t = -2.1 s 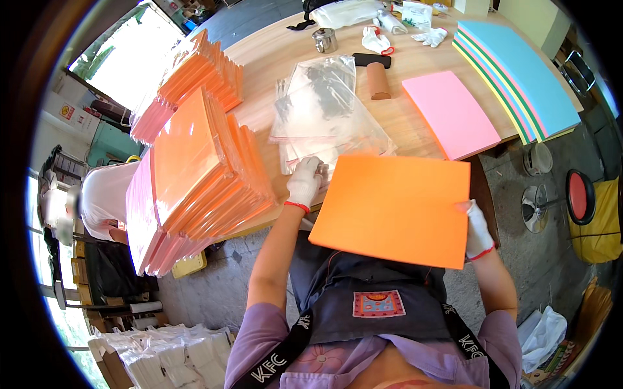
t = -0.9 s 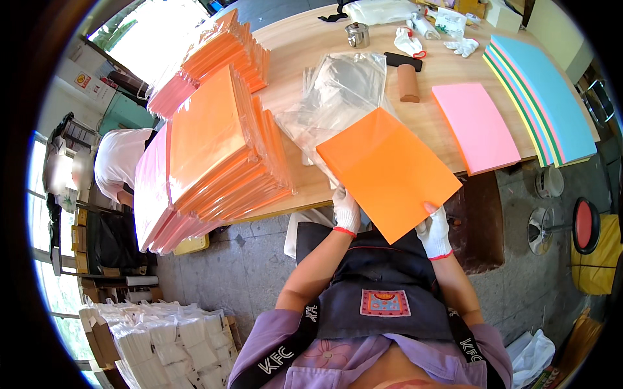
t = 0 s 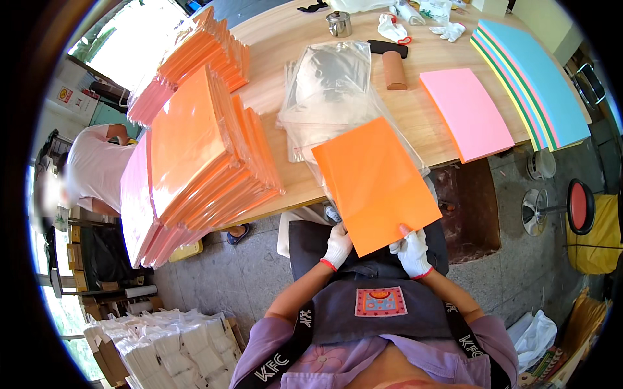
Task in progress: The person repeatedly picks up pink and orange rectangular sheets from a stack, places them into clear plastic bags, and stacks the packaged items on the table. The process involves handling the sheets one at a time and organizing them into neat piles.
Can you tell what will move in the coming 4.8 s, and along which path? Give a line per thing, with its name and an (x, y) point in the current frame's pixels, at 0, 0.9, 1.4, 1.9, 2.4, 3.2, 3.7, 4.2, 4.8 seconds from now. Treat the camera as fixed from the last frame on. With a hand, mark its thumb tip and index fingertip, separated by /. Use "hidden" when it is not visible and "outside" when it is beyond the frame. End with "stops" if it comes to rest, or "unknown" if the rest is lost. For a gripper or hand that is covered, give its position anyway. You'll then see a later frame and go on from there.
orange sheets: (375, 185) (352, 135) (350, 136) (349, 140) (349, 140) (357, 163) (358, 162) (359, 162) (354, 162)
left hand: (357, 225)/(359, 220) (348, 220)/(351, 223) (334, 222)/(340, 226) (329, 225)/(335, 231) (326, 221)/(339, 208) (313, 206)/(316, 205) (314, 200)/(313, 198) (318, 204)/(316, 203) (326, 202)/(324, 199)
right hand: (403, 222)/(401, 219) (371, 210)/(363, 213) (354, 211)/(353, 200) (429, 192)/(431, 190) (430, 189)/(425, 170) (407, 190)/(408, 196) (411, 177)/(408, 176) (459, 214)/(463, 211) (393, 204)/(405, 184)

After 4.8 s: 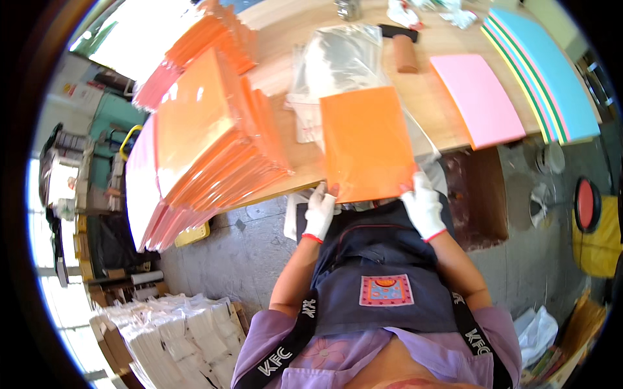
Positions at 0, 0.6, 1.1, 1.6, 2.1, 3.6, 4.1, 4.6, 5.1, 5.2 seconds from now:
orange sheets: (366, 144) (268, 91) (191, 113) stops
clear plastic bag: (366, 144) (266, 92) (191, 113) stops
pink sheets: (478, 98) (478, 98) (478, 98) (478, 98) (478, 98) (479, 94) (485, 97) (482, 95) (464, 131) (441, 157)
left hand: (337, 183)/(334, 181) (222, 171)/(224, 165) (153, 176)/(126, 178) (370, 179)/(365, 155) (364, 155)/(357, 134) (429, 162)/(435, 148) (477, 126)/(471, 138) (448, 170)/(441, 151) (341, 152)/(341, 141) (334, 148)/(336, 136)
right hand: (404, 188)/(417, 169) (367, 117)/(360, 101) (272, 107)/(284, 101) (487, 146)/(498, 131) (490, 146)/(500, 130) (496, 145)/(498, 129) (502, 142)/(501, 149) (515, 125)/(503, 121) (519, 163)/(506, 151) (506, 177)/(490, 166)

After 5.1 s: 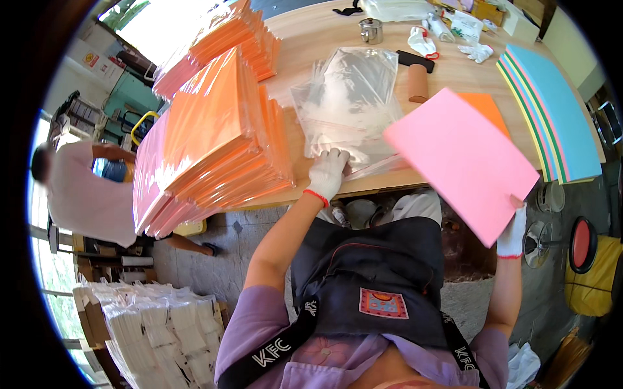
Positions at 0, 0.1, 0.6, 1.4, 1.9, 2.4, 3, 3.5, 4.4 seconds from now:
pink sheets: (462, 162) (435, 187) (401, 190) (382, 172) (385, 182) (379, 151) (376, 142) (375, 144) (373, 146)
clear plastic bag: (350, 126) (347, 126) (351, 123) (350, 130) (367, 150) (373, 154) stops
left hand: (342, 172)/(344, 161) (335, 166)/(339, 156) (327, 167)/(328, 160) (360, 179)/(363, 174) (368, 220)/(372, 216) (367, 229)/(370, 232) (346, 223)/(351, 228) (343, 227)/(351, 228) (343, 223)/(358, 212)
right hand: (513, 197)/(502, 185) (498, 211)/(484, 199) (456, 207)/(448, 208) (430, 198)/(423, 194) (411, 219)/(410, 215) (401, 196)/(396, 192) (370, 192)/(362, 187) (357, 230)/(362, 226) (439, 204)/(437, 185)

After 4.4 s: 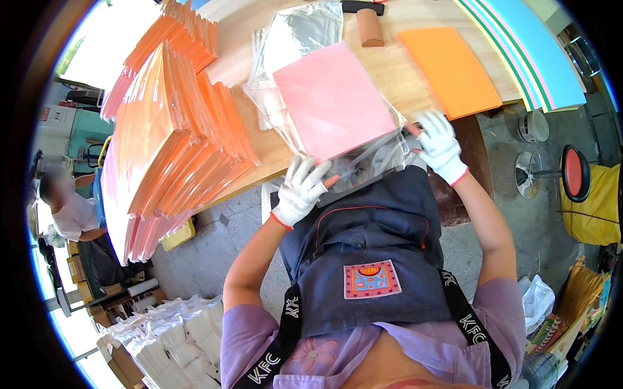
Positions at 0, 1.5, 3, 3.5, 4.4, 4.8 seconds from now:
pink sheets: (334, 101) (335, 118) (110, 191) stops
clear plastic bag: (338, 113) (335, 118) (110, 191) stops
orange sheets: (451, 70) (451, 70) (451, 70) (454, 67) (456, 135) (397, 175)
left hand: (320, 190)/(332, 175) (327, 154)/(332, 147) (129, 266)/(128, 249) (357, 143)/(345, 117) (310, 138)/(309, 133) (312, 142)/(311, 135)
right hand: (419, 149)/(413, 128) (403, 140)/(399, 152) (487, 96)/(477, 98) (490, 96)/(483, 93) (501, 162)/(487, 147) (455, 171)/(441, 164)

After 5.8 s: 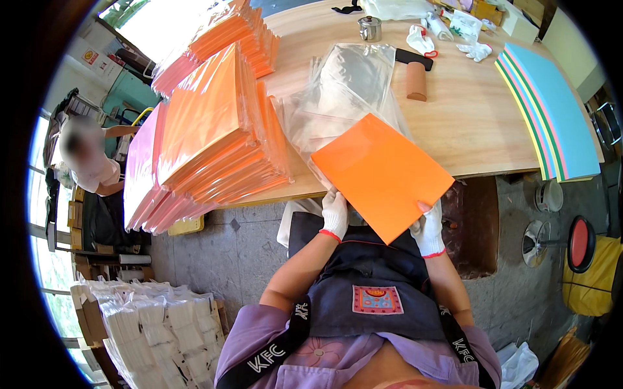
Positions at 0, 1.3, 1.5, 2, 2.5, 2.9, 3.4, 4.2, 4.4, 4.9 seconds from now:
orange sheets: (382, 175) (367, 154) (365, 139) (361, 136) (360, 138) (359, 141) (359, 140) (363, 167) (367, 166) (360, 162)
clear plastic bag: (346, 141) (366, 152) (366, 149) (363, 147) (363, 148) (362, 152) (364, 153) (363, 167) (367, 166) (360, 162)
left hand: (343, 189)/(343, 182) (352, 220)/(356, 226) (353, 222)/(357, 228) (338, 220)/(345, 223) (333, 219)/(340, 223) (330, 223)/(334, 229) (331, 217)/(344, 206) (316, 207)/(323, 211) (323, 206)/(326, 202) (327, 192)/(326, 185)
right hand: (422, 203)/(419, 193) (384, 192)/(384, 190) (385, 180)/(387, 173) (363, 189)/(348, 177) (343, 224)/(347, 218) (503, 169)/(502, 183) (443, 195)/(437, 180) (416, 192)/(418, 199) (415, 194)/(416, 189) (412, 175)/(407, 177)

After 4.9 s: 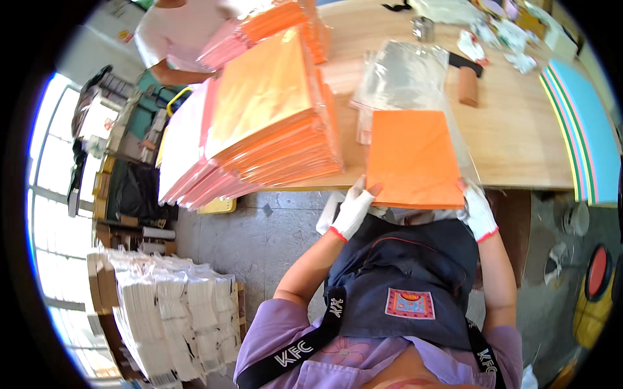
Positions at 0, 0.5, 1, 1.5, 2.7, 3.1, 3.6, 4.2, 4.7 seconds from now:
orange sheets: (413, 159) (304, 74) (251, 82) stops
clear plastic bag: (413, 159) (304, 77) (251, 82) stops
pile of clear plastic bags: (407, 83) (407, 83) (407, 83) (407, 83) (407, 83) (414, 94) (414, 90) (403, 104) (402, 114)
left hand: (379, 185)/(377, 179) (243, 143)/(234, 126) (217, 144)/(186, 127) (396, 200)/(395, 195) (379, 117)/(369, 96) (369, 109)/(346, 99) (364, 119)/(353, 121) (391, 210)/(371, 214) (387, 211)/(383, 211)
right hand: (461, 179)/(455, 181) (400, 100)/(389, 87) (356, 56)/(360, 65) (484, 166)/(490, 161) (486, 177)/(489, 172) (482, 181)/(484, 178) (464, 109)/(464, 105) (396, 66)/(400, 58) (383, 91)/(383, 82)

